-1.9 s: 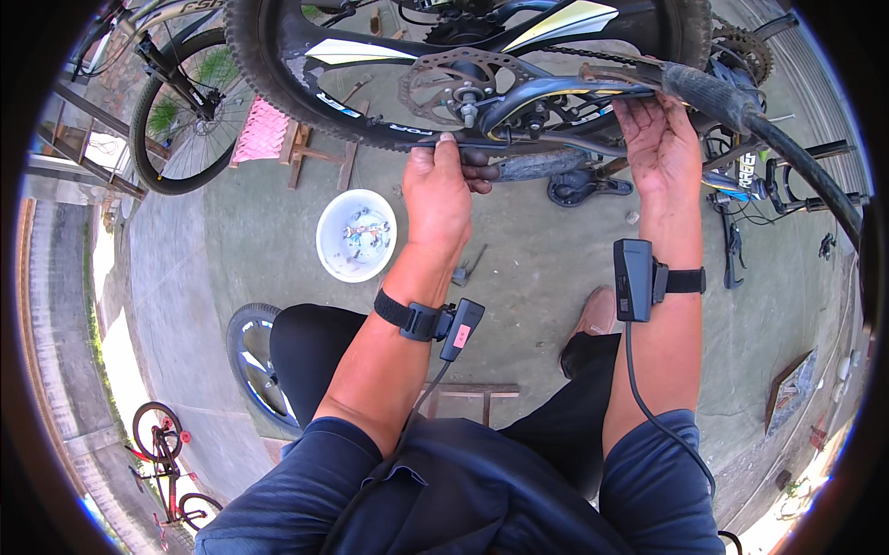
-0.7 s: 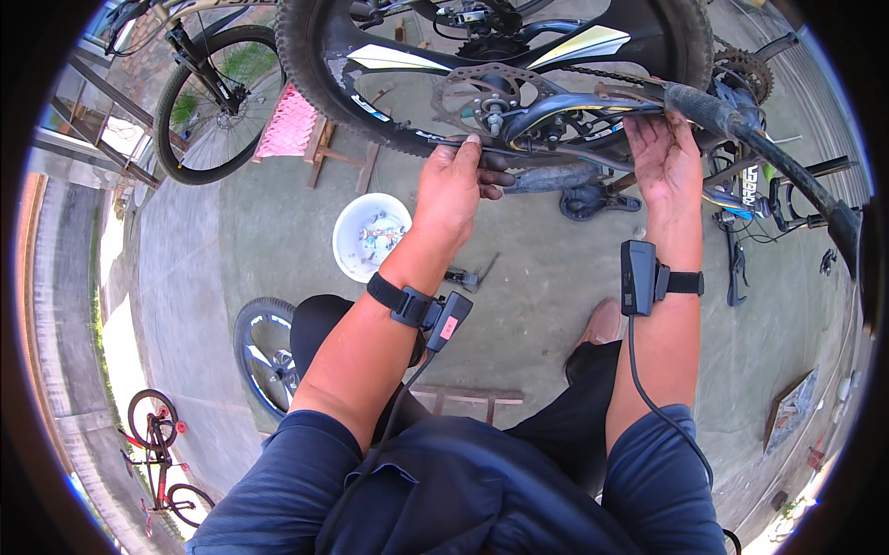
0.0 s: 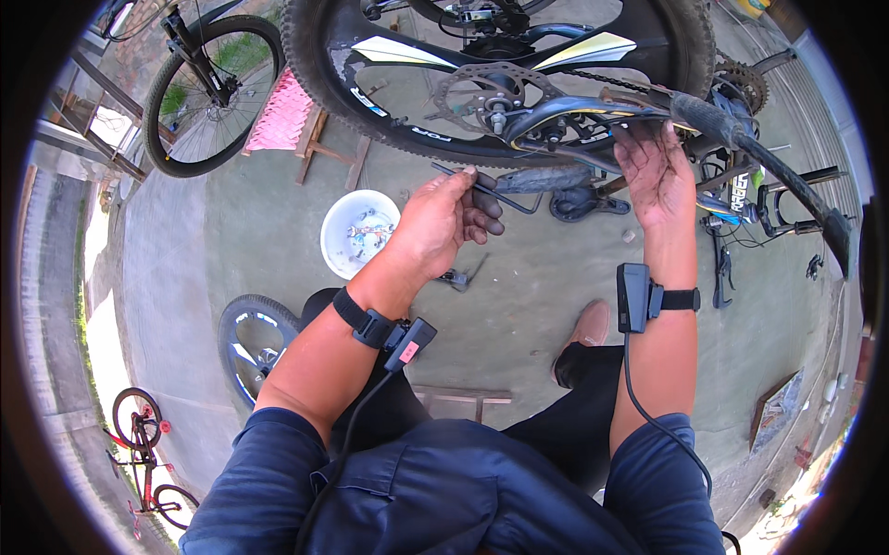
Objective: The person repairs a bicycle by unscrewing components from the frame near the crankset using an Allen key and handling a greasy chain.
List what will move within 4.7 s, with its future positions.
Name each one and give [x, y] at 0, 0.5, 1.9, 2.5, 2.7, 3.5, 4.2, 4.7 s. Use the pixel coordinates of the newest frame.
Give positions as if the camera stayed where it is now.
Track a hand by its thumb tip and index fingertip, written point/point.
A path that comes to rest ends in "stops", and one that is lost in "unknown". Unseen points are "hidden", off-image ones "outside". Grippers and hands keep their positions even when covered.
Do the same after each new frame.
black L-shaped Allen key: [493, 193] [512, 200] [592, 186] [603, 160] [604, 157] [599, 137] [605, 150] [599, 156]
left hand: [466, 172]/[485, 187] [484, 188]/[507, 200] [563, 155]/[565, 165] [559, 143]/[567, 148] [563, 148]/[570, 153] [559, 140]/[568, 147] [562, 139]/[566, 151] [566, 144]/[570, 156]
right hand: [665, 125]/[643, 115] [546, 211]/[536, 206] [618, 200]/[628, 187] [643, 152]/[644, 151] [649, 143]/[645, 144] [638, 122]/[636, 124] [650, 146]/[647, 143] [637, 156]/[637, 152]

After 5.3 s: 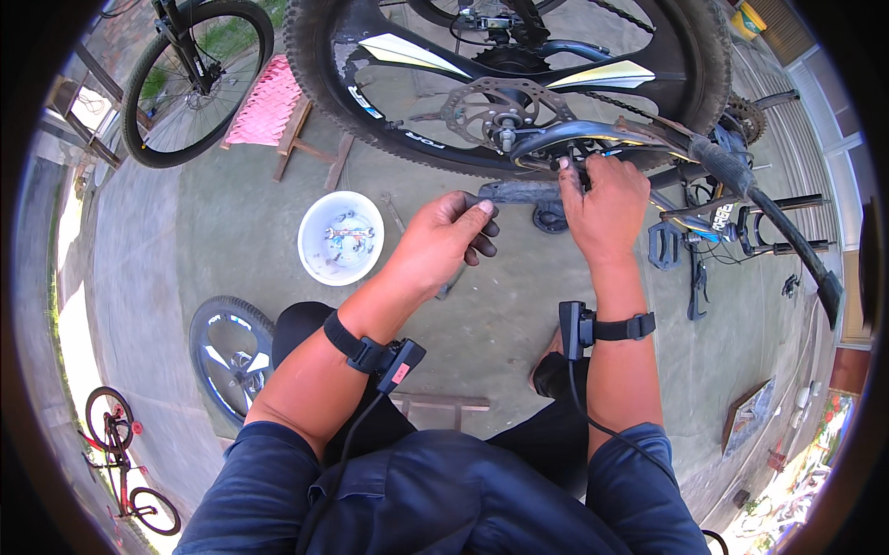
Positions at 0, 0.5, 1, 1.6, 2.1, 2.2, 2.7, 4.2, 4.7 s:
black L-shaped Allen key: [576, 165] [582, 163] [581, 162] [582, 163] [582, 171] [584, 171] [587, 172] [582, 173] [502, 244]
left hand: [487, 206]/[492, 217] [444, 215]/[451, 220] unknown
right hand: [566, 167]/[592, 182] [568, 162]/[591, 186] [565, 161]/[584, 183] [565, 161]/[581, 182] [563, 171]/[593, 188] [563, 170]/[594, 189] [567, 169]/[589, 191] [571, 186]/[589, 192] [505, 256]/[519, 243]

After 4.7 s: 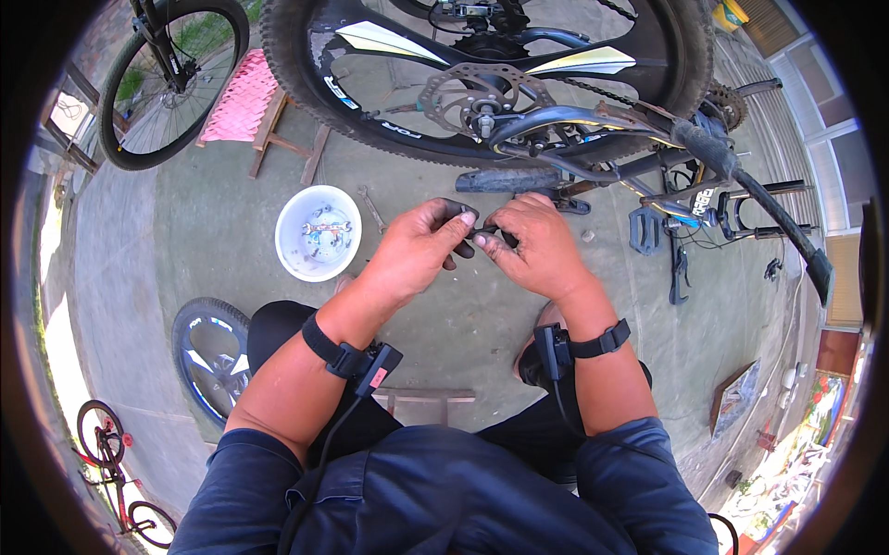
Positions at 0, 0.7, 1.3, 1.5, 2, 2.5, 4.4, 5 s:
black L-shaped Allen key: [482, 232] [468, 209] [463, 210] stops
left hand: [468, 216]/[473, 221] [420, 180]/[428, 184] [412, 180]/[424, 183] stops
right hand: [485, 243]/[500, 231] [516, 220]/[517, 209] [508, 227]/[508, 218] [503, 232]/[503, 223] [499, 236]/[499, 227] stops

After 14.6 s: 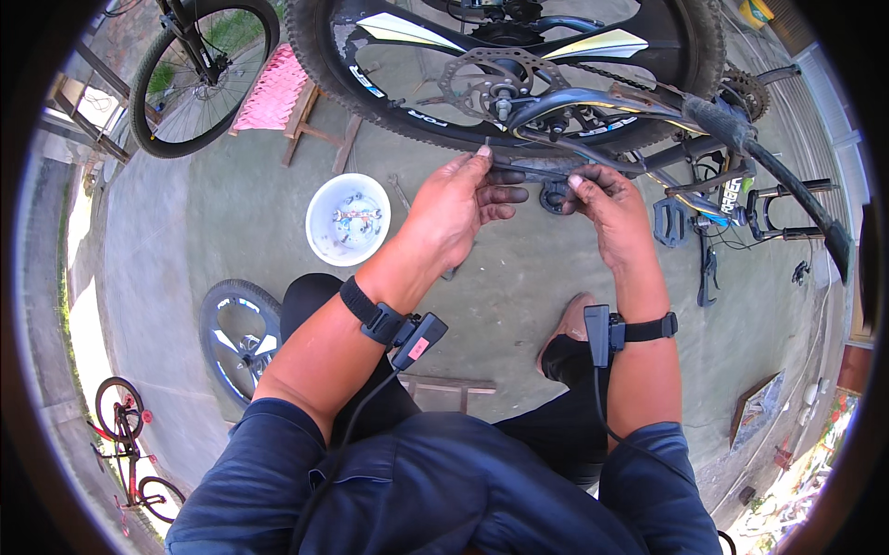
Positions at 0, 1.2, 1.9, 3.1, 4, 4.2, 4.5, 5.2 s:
black L-shaped Allen key: [531, 171] [606, 150] [599, 138] [605, 137] [598, 140] stops
left hand: [486, 151]/[503, 166] [564, 130]/[575, 144] [558, 127]/[575, 138] [563, 122]/[574, 134] [567, 125]/[581, 139] stops
right hand: [577, 179]/[572, 177] [651, 154]/[646, 154] [638, 134]/[636, 130] [652, 131]/[647, 134] [609, 146]/[632, 146] [606, 149]/[628, 149] stops

